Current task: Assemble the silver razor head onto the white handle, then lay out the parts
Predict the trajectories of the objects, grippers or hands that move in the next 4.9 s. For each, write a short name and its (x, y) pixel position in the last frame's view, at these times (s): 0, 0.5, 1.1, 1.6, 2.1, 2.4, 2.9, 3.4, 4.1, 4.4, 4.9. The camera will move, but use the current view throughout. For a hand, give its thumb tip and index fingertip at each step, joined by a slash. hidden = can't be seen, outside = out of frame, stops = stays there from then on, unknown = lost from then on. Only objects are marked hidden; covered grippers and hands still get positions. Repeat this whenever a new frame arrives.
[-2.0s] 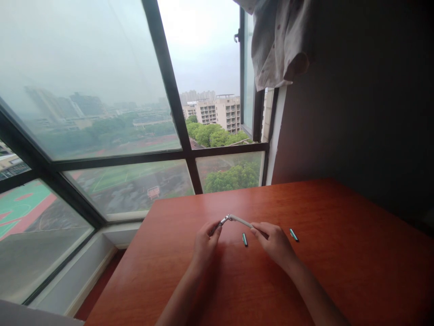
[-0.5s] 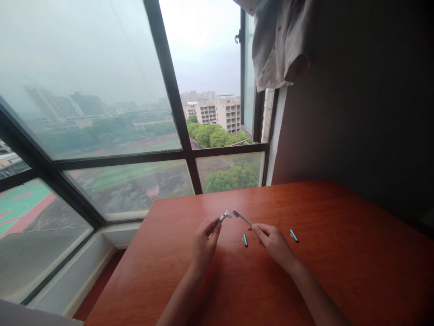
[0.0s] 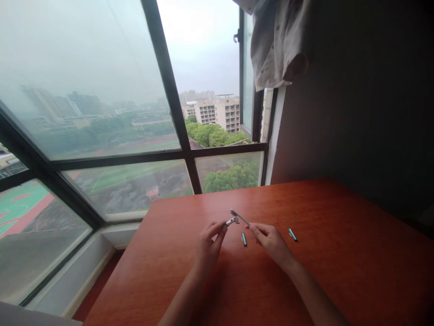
white and silver razor handle: (226, 226) (223, 226) (216, 221) (215, 220) (221, 225) (217, 221) (218, 221) (224, 226) (219, 224) (218, 223) (223, 226)
left hand: (227, 230)/(231, 224) (226, 228)/(228, 222) (219, 225)/(220, 219) (219, 225)/(221, 219) (224, 227)/(225, 221) (220, 225)/(221, 219) (220, 226)/(221, 219) (225, 229)/(229, 223) (221, 226)/(223, 220) (221, 226)/(222, 220) (224, 229)/(228, 222)
right hand: (251, 226)/(246, 228) (252, 227)/(246, 228) (248, 229)/(241, 235) (248, 230)/(241, 236) (248, 228)/(240, 234) (248, 230)/(241, 235) (249, 229)/(241, 235) (254, 227)/(248, 225) (251, 230)/(246, 229) (252, 228)/(248, 227) (254, 227)/(249, 226)

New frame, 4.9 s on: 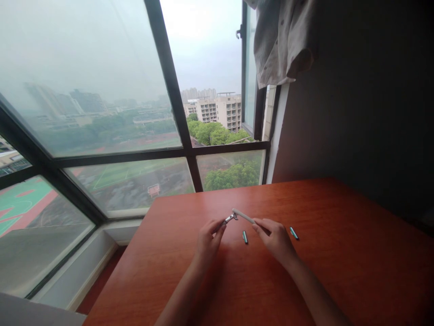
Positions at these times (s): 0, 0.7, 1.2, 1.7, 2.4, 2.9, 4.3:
left hand: (226, 226)/(229, 220) (226, 226)/(229, 221) (226, 225)/(227, 218) (228, 223)/(233, 222) (230, 226)/(236, 228) (230, 226)/(233, 228) (227, 224)/(227, 219)

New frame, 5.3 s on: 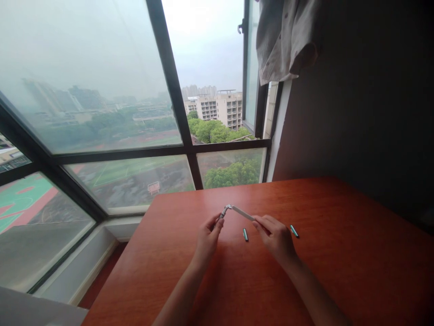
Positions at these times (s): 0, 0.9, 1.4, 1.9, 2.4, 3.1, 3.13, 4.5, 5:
right hand: (256, 223)/(252, 220) (256, 222)/(252, 229) (257, 221)/(250, 224) (256, 220)/(250, 229) (256, 220)/(250, 229) (255, 221)/(247, 227) (255, 221)/(247, 227) (253, 223)/(247, 229) (257, 220)/(252, 228)

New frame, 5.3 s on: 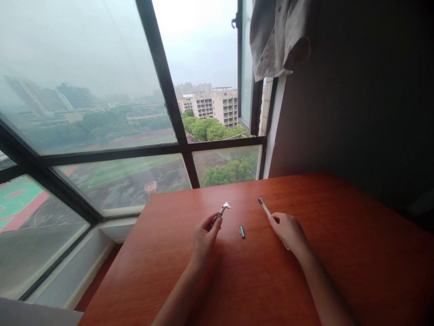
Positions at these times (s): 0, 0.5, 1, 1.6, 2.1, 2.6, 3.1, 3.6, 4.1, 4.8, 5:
white and silver razor handle: (219, 216) (220, 216) (220, 216) (220, 218) (222, 220) (223, 221) (232, 224) (236, 226) stops
white toothbrush: (272, 220) (280, 223) stops
silver-green razor head: (242, 232) (242, 232) (242, 232) (242, 232) (242, 232) (247, 232) (250, 217) stops
left hand: (222, 220)/(221, 213) (224, 221)/(223, 213) (223, 220)/(223, 214) (224, 220)/(225, 215) (225, 222)/(227, 218) (227, 223)/(228, 220) (236, 230)/(236, 222) (239, 233)/(240, 225) stops
right hand: (271, 216)/(269, 223) (279, 220)/(280, 225) (280, 221)/(281, 224) (249, 229)/(244, 225) (245, 239)/(240, 227) (249, 237)/(248, 237) (254, 223)/(248, 211) (255, 225)/(249, 211) stops

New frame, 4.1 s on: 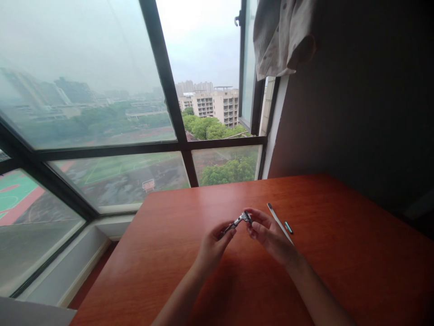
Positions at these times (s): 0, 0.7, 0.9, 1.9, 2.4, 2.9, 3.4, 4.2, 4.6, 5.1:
left hand: (236, 231)/(238, 224) (237, 233)/(238, 225) (237, 233)/(239, 225) (238, 234)/(240, 226) (239, 235)/(242, 230) (239, 235)/(242, 230) (238, 235)/(242, 232) (237, 233)/(240, 228) stops
right hand: (253, 225)/(247, 211) (253, 226)/(246, 212) (253, 228)/(247, 213) (253, 229)/(247, 212) (254, 231)/(248, 213) (254, 232)/(248, 214) (252, 231)/(245, 214) (252, 228)/(247, 213) (249, 227)/(244, 216) (244, 224)/(240, 219)

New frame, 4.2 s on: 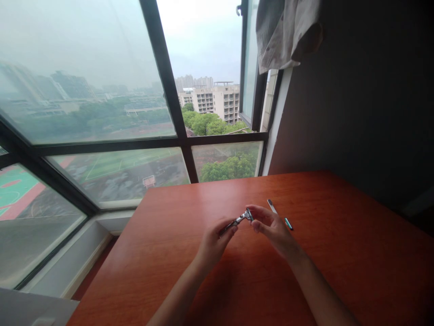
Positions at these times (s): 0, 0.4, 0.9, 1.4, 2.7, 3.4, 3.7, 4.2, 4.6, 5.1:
white and silver razor handle: (235, 223) (233, 223) (232, 227) (244, 227) (272, 225) stops
silver-green razor head: (250, 215) (246, 215) (241, 209) (247, 207) (262, 207) stops
left hand: (237, 229)/(240, 224) (235, 228)/(238, 223) (235, 223)/(239, 223) (245, 232)/(249, 239) (236, 232)/(243, 225) (234, 238)/(239, 240) stops
right hand: (252, 224)/(247, 209) (249, 223)/(244, 212) (244, 220)/(240, 215) (246, 218)/(242, 217) (234, 229)/(230, 233) (236, 235)/(236, 244) stops

